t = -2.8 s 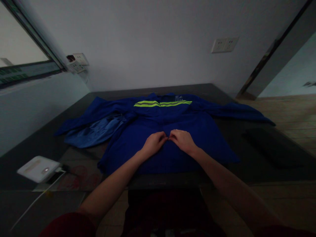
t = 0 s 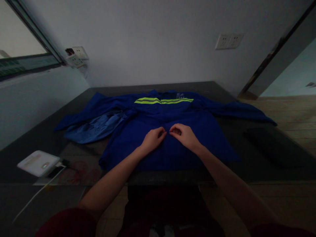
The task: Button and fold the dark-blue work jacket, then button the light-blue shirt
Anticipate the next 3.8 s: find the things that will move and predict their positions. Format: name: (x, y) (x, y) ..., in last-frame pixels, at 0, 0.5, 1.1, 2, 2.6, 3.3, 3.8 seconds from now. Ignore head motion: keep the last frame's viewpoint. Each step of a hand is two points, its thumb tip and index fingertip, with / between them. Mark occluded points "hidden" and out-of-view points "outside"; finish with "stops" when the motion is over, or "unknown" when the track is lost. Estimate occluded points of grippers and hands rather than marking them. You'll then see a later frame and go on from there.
left hand: (166, 134)/(165, 136) (165, 133)/(162, 137) (171, 160)/(167, 157) (171, 142)/(169, 146) (171, 136)/(169, 141) (171, 138)/(169, 141) (170, 136)/(168, 139)
right hand: (170, 133)/(170, 133) (166, 169)/(165, 159) (176, 143)/(172, 139) (171, 134)/(174, 134) (172, 142)/(173, 136) (174, 138)/(181, 139) (173, 137)/(175, 140)

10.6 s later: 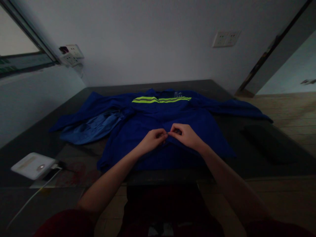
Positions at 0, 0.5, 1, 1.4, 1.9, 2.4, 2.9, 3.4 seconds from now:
left hand: (168, 136)/(166, 140) (167, 137)/(165, 141) (170, 137)/(164, 139) (169, 135)/(164, 138) (169, 135)/(164, 138) (169, 136)/(165, 137) (168, 139)/(164, 140) (167, 147)/(162, 149)
right hand: (168, 133)/(171, 135) (168, 132)/(171, 135) (168, 131)/(172, 136) (169, 134)/(171, 134) (171, 132)/(170, 134) (170, 131)/(171, 133) (167, 135)/(171, 136) (177, 132)/(179, 135)

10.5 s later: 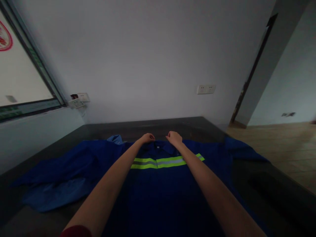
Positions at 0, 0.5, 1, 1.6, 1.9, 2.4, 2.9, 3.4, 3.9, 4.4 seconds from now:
left hand: (155, 141)/(155, 140) (150, 139)/(150, 139) (149, 139)/(148, 141) (149, 140)/(150, 139) (148, 138)/(149, 137) (148, 138)/(148, 137) (149, 138)/(150, 138) (148, 141)/(146, 138) (146, 145)/(143, 145) (146, 145)/(147, 134)
right hand: (167, 137)/(168, 137) (174, 146)/(173, 140) (173, 142)/(173, 140) (173, 145)/(173, 144) (173, 140)/(172, 140) (177, 138)/(174, 132) (168, 137)/(168, 136) (173, 135)/(172, 135) (175, 135)/(175, 135) (173, 137)/(173, 136)

